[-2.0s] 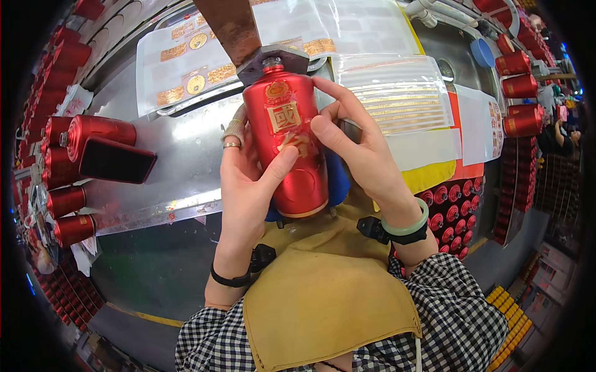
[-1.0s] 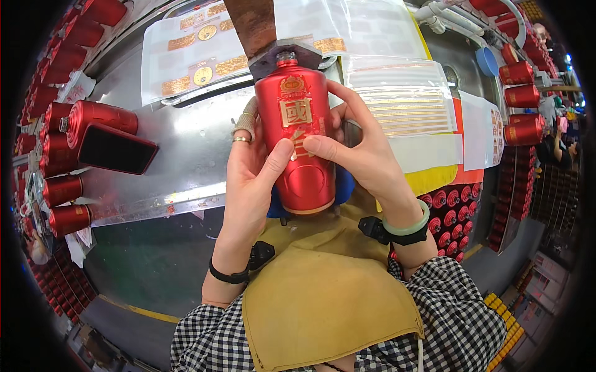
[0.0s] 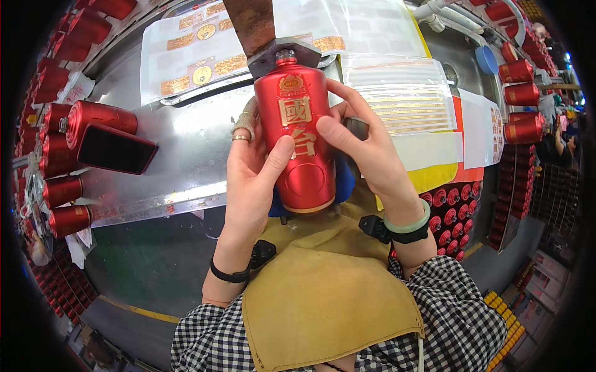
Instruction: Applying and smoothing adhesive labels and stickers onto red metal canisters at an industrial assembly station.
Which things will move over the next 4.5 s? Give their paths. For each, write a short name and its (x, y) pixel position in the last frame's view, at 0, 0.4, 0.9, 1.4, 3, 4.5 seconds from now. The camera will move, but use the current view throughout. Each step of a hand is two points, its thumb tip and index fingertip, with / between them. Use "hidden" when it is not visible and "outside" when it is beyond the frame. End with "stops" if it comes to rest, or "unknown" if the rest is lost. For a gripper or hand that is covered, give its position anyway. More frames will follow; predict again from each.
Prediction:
dark flat scraper card: (357, 128) (354, 130) (357, 129) (356, 130) (345, 86) (309, 205)
left hand: (289, 136)/(267, 98) (278, 132)/(269, 99) (281, 136)/(265, 102) (281, 135)/(261, 100) (277, 92)/(266, 67) (235, 120)/(274, 97)
right hand: (312, 126)/(322, 85) (314, 130)/(321, 86) (311, 137)/(320, 86) (314, 135)/(318, 88) (301, 91)/(308, 68) (333, 201)/(317, 223)

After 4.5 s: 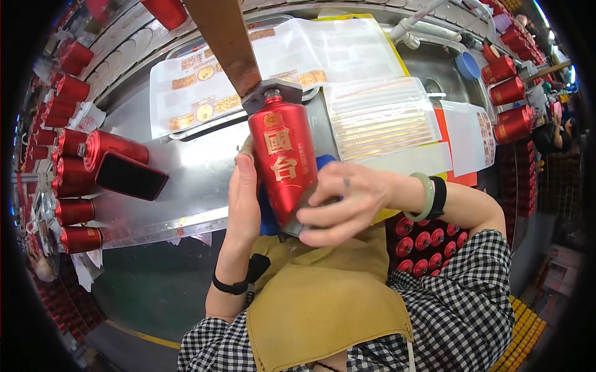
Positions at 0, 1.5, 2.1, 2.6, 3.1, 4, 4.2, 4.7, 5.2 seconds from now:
dark flat scraper card: (300, 219) hidden (271, 163) (277, 114) (286, 57) (324, 92) (278, 136) (301, 87) (323, 47)
left hand: (234, 151)/(267, 130) (310, 229)/(259, 146) (293, 214)/(258, 161) (296, 214)/(255, 160) (317, 230)/(266, 150) (321, 219)/(306, 156) (315, 211)/(268, 158) (310, 211)/(249, 164) (311, 213)/(250, 166)
right hand: (321, 215)/(308, 235) (292, 154)/(275, 149) (297, 171)/(281, 163) (296, 127)/(281, 116) (291, 69)/(285, 53) (324, 97)/(315, 77) (286, 134)/(276, 117) (280, 119)/(266, 103) (324, 51)/(328, 34)

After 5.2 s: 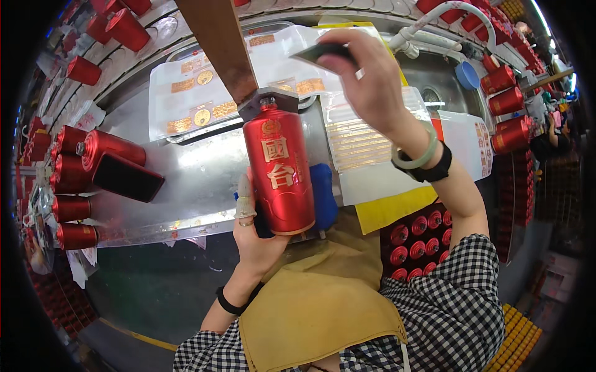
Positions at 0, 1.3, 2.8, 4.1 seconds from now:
dark flat scraper card: (321, 55) hidden (382, 29) (343, 188)
gold label strip with round medallion: (297, 87) hidden (310, 49) (293, 188)
left hand: (304, 221)/(245, 172) (300, 218)/(250, 169) (272, 136)/(238, 78) (256, 198)/(249, 170)
right hand: (322, 59)/(327, 42) (265, 89)/(267, 81) (327, 33)/(335, 17) (314, 194)/(318, 159)

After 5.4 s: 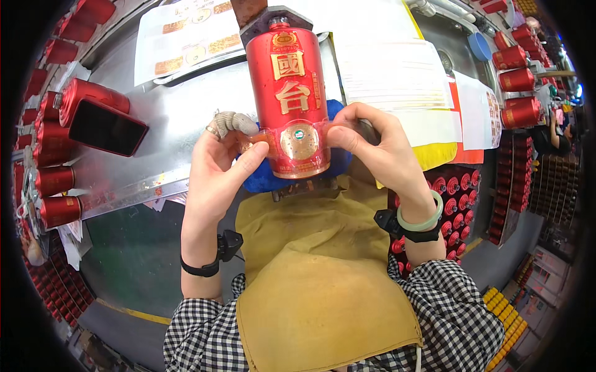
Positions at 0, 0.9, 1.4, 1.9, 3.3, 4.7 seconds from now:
left hand: (262, 147)/(255, 127) (259, 140)/(255, 118) (259, 141)/(254, 118) (259, 140)/(253, 118) (261, 139)/(253, 114) (308, 173)/(256, 105)
right hand: (329, 132)/(333, 134) (328, 128)/(331, 134) (327, 126)/(330, 134) (328, 125)/(330, 132) (332, 124)/(339, 121) (330, 124)/(327, 91)

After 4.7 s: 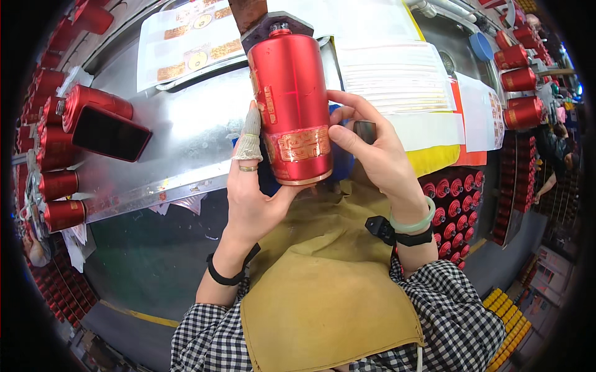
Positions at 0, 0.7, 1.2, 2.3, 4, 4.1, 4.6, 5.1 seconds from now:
dark flat scraper card: (364, 131) (363, 123) (291, 129) (357, 132) (357, 146) stops
left hand: (309, 178)/(256, 111) (312, 185)/(258, 102) (310, 173)/(251, 103) (277, 148)/(253, 95) (275, 149)/(250, 96) (275, 149)/(249, 96) (274, 146)/(253, 99) (278, 141)/(255, 97)
right hand: (329, 130)/(327, 97) (335, 129)/(341, 89) (316, 136)/(284, 114) (319, 137)/(323, 104) (326, 142)/(347, 130) stops

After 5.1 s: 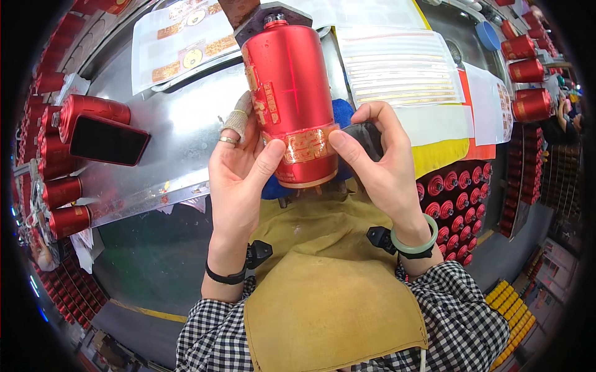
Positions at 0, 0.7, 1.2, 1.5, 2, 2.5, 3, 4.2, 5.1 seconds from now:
dark flat scraper card: (364, 140) (363, 140) (360, 138) (360, 132) (358, 136) (364, 119) (372, 109) hidden (350, 80)
gold label strip with round medallion: (303, 145) (302, 145) (301, 145) (297, 147) (296, 148) (300, 144) (301, 137) (292, 135) (301, 139)
left hand: (282, 140)/(256, 94) (284, 140)/(254, 95) (284, 142)/(254, 92) (279, 144)/(251, 97) (276, 142)/(248, 96) (280, 143)/(253, 97) (316, 163)/(334, 128) (323, 163)/(252, 117) (318, 168)/(276, 120)
right hand: (331, 136)/(351, 124) (331, 137)/(351, 123) (332, 134)/(352, 121) (365, 116)/(366, 104) (356, 126)/(363, 113) (367, 108)/(372, 97) (376, 103)/(379, 79) (303, 174)/(282, 169) (357, 83)/(352, 71)

